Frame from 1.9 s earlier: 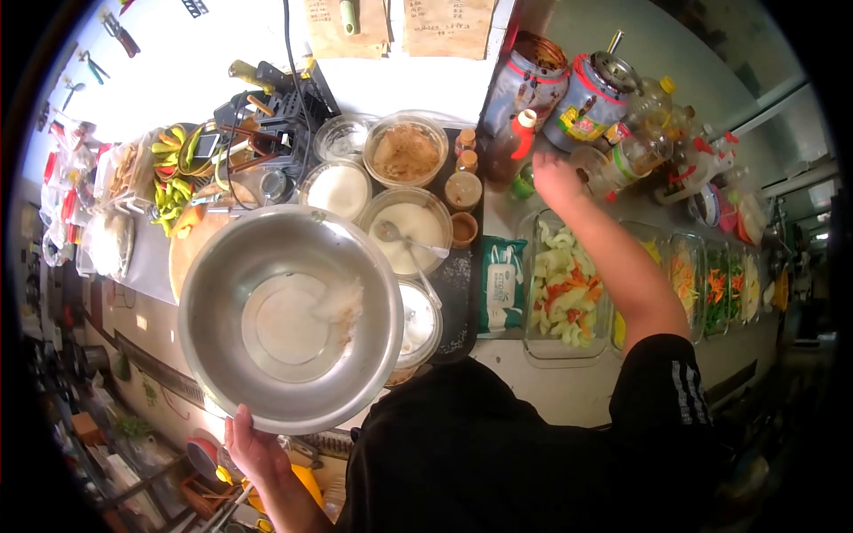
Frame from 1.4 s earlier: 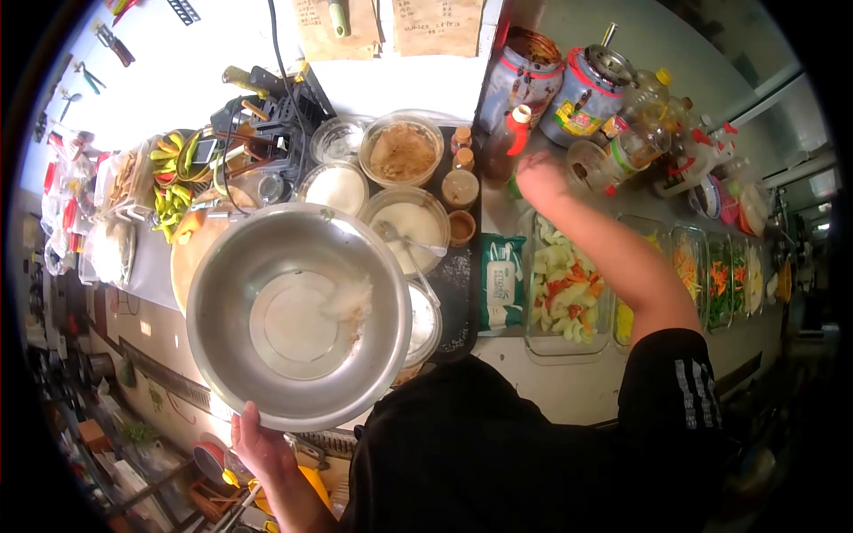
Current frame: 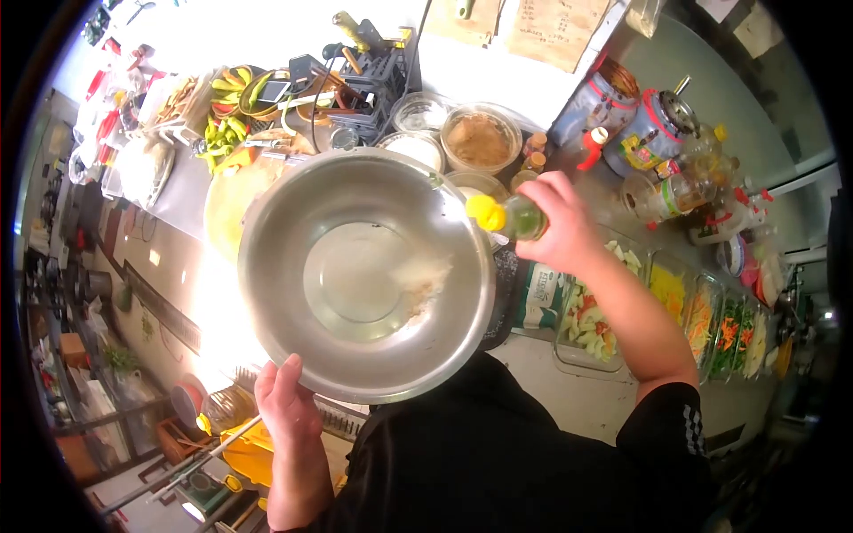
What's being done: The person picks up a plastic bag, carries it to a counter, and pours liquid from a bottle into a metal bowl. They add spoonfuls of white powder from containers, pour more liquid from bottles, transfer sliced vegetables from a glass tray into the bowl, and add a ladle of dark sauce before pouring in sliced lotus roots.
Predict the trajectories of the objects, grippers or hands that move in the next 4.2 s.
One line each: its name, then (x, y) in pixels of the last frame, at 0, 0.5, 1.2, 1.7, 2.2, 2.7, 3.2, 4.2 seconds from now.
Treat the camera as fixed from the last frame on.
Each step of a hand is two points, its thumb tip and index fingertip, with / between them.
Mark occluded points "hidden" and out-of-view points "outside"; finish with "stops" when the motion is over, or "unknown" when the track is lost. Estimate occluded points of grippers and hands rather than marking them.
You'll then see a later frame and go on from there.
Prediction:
large steel mixing bowl: (365, 276) (351, 290) (348, 292) (350, 293) (357, 291) (390, 273) (409, 302) (603, 368)
small green bottle with yellow cap: (520, 219) (463, 263) (459, 271) (462, 274) (471, 271) (589, 196) (571, 208) (600, 211)
left hand: (290, 359)/(297, 345) (287, 372)/(293, 356) (287, 372)/(292, 355) (288, 370)/(292, 355) (293, 366)/(299, 352) (309, 359)/(316, 344) (338, 410)/(331, 394) (573, 462)/(561, 448)
right hand: (526, 236)/(528, 190) (487, 274)/(471, 233) (486, 278)/(472, 239) (491, 280)/(475, 241) (500, 282)/(489, 239) (573, 214)/(587, 182) (565, 223)/(581, 197) (726, 206)/(720, 208)

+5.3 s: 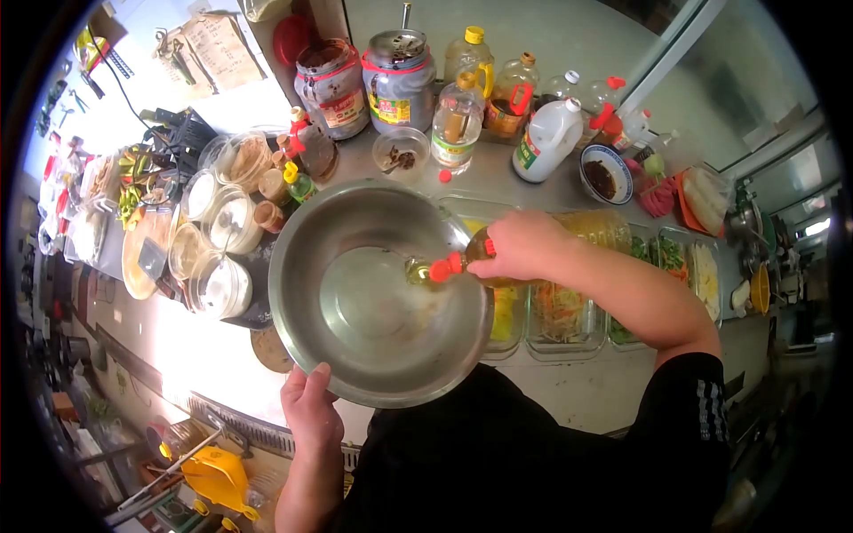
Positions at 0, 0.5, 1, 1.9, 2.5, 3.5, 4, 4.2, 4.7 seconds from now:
large steel mixing bowl: (380, 293) (385, 285) (410, 261) (397, 264) (516, 289) (665, 508) (680, 515) (688, 522) (691, 531)
amber oil bottle with red cap and handle: (513, 256) (524, 254) (540, 238) (508, 133) stops
left hand: (322, 367)/(326, 349) (325, 360)/(332, 349) (341, 332)/(344, 318) (346, 360)/(341, 346) (425, 367)/(430, 351) (666, 503)/(666, 499) (689, 503)/(689, 501) (700, 507)/(699, 506) (703, 516)/(701, 516)
right hand: (478, 272)/(511, 255) (495, 267)/(527, 251) (525, 220)/(547, 220) (532, 154)/(535, 151) (614, 386)/(611, 384) outside outside outside outside

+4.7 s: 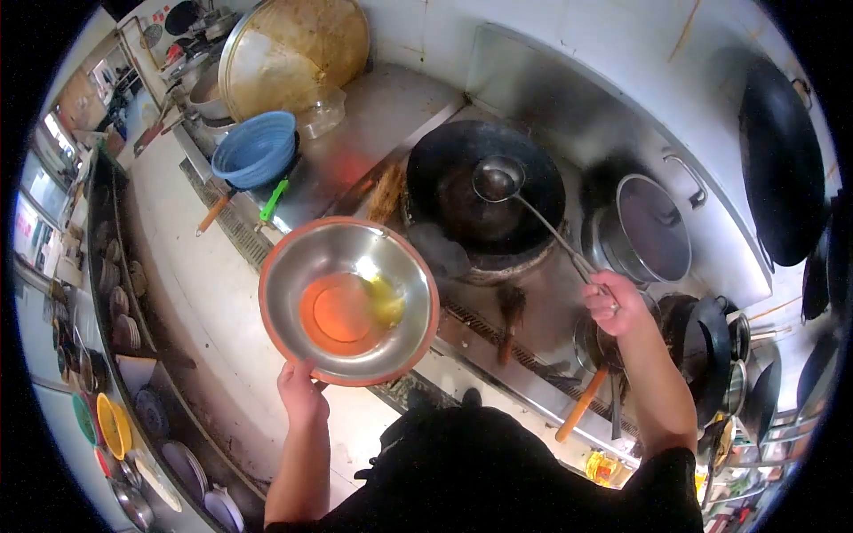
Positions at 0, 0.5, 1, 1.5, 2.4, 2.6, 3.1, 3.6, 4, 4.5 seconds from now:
large steel mixing bowl: (349, 301) (342, 272) (327, 285) (314, 363) outside outside hidden hidden hidden hidden
long steel ladle: (536, 216) (468, 244) (443, 271) (527, 250) (530, 310) hidden hidden hidden hidden hidden
left hand: (307, 358)/(309, 354) (305, 326)/(308, 319) (293, 343)/(296, 336) (291, 430)/(292, 422) outside outside unknown
right hand: (595, 276)/(596, 279) (591, 354)/(562, 321) (577, 382)/(549, 348) (572, 302)/(566, 282) (543, 304)/(544, 290) (469, 428)/(468, 408) outside unknown

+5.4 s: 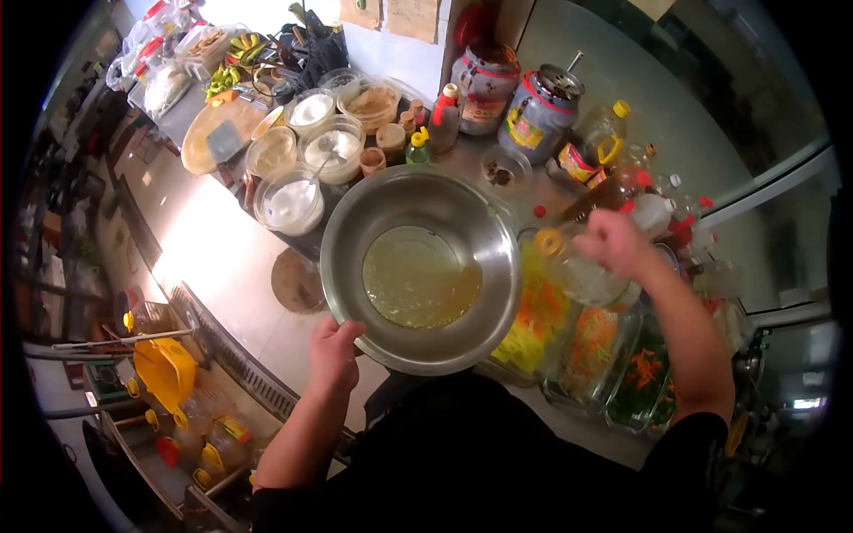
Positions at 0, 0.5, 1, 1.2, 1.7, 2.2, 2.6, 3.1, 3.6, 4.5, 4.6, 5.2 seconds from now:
large steel mixing bowl: (421, 270) (446, 288) (445, 293) (445, 293) (446, 290) (446, 275) (417, 271) (398, 242) (348, 238) (271, 249) (274, 252) (382, 282)
clear bottle with orange cap: (584, 269) (581, 303) (580, 311) (580, 312) (579, 311) (580, 266) (574, 170) (571, 178) stops
rectangular glass tray: (462, 270) (462, 270) (462, 270) (462, 270) (462, 270) (462, 270) (462, 270) (462, 270) (462, 270) (442, 269) (446, 287) (535, 263)
sliced pale green vegetables with carrot: (462, 266) (462, 266) (462, 266) (462, 266) (462, 266) (462, 266) (462, 266) (462, 266) (462, 266) (444, 268) (455, 280) (501, 262)
left hand: (358, 324)/(363, 314) (383, 338)/(391, 326) (384, 342)/(391, 329) (385, 341)/(390, 329) (386, 339)/(393, 330) (381, 323)/(385, 311) (346, 336)/(348, 321) (326, 329)/(323, 313) (266, 314)/(269, 300) (201, 291)/(212, 275) (204, 291)/(213, 277) (315, 293)/(324, 288)
right hand: (579, 242)/(599, 243) (553, 294)/(580, 285) (549, 301)/(578, 292) (548, 303)/(576, 293) (550, 299)/(576, 291) (595, 235)/(607, 248) (599, 159)/(592, 167) (574, 197)/(582, 188) (495, 287)/(496, 278) (439, 331)/(441, 329) (463, 360)/(467, 349) (655, 266)/(667, 256)

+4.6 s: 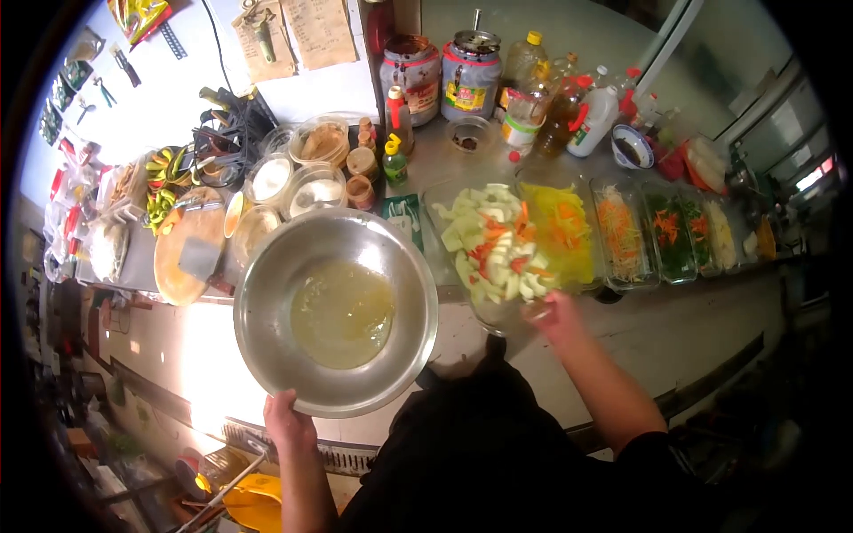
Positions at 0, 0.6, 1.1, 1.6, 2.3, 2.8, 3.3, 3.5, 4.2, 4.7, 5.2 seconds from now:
large steel mixing bowl: (336, 312) (462, 267) (460, 270) (468, 270) (398, 299) (284, 329) (334, 316) (380, 300) (520, 276) (533, 267) (534, 265)
rectangular glass tray: (490, 253) (574, 173) (555, 157) (558, 151) (559, 178) (475, 246) (475, 235) (498, 179) stops
sliced pale green vegetables with carrot: (493, 244) (553, 187) (466, 268) (466, 273) (401, 300) (289, 324) (337, 316) (382, 299) (511, 274) (524, 222) (529, 214)
left hand: (291, 392)/(289, 374) (408, 317)/(411, 307) (409, 323)/(412, 312) (407, 319)/(409, 306) (339, 375)/(337, 361) (255, 418)/(252, 403) (282, 399)/(282, 379) (322, 373)/(321, 358) (452, 316)/(455, 307) (457, 298)/(473, 296) (455, 296)/(469, 294)
right hand: (548, 296)/(543, 288) (658, 123)/(660, 114) (677, 145)/(672, 100) (702, 137)/(695, 80) (661, 221)/(655, 212) (521, 294)/(511, 294) (491, 292)/(488, 291) (484, 321)/(470, 319) (577, 320)/(572, 306) (583, 314)/(581, 295) (588, 312)/(584, 301)

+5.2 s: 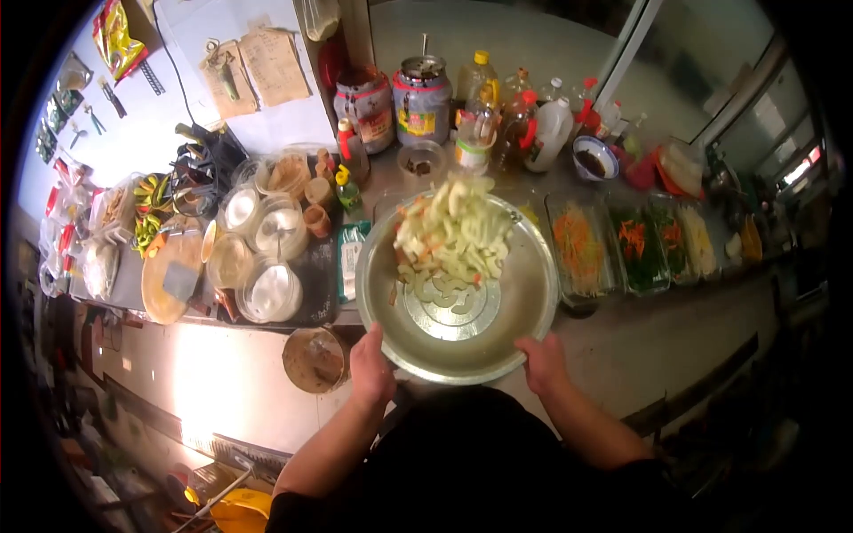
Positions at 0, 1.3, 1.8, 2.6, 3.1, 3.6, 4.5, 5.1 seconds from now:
large steel mixing bowl: (457, 286) (473, 259) (468, 253) (469, 281) (469, 291) (466, 287) (485, 217) (505, 229)
sliced pale green vegetables with carrot: (452, 237) (456, 276) (460, 220) (464, 285) (466, 271) (466, 251) (485, 198) (503, 233)
left hand: (375, 318)/(394, 316) (389, 293)/(410, 293) (378, 306)/(400, 303) (388, 311)/(408, 314) (392, 323)/(410, 321) (394, 325)/(409, 328) (406, 284)/(419, 290) (466, 297)/(479, 303)
right hand: (521, 332)/(518, 321) (541, 316)/(538, 300) (534, 324)/(533, 308) (534, 323)/(530, 314) (532, 335)/(528, 320) (535, 331)/(530, 322) (555, 292)/(552, 279) (572, 236)/(566, 230)

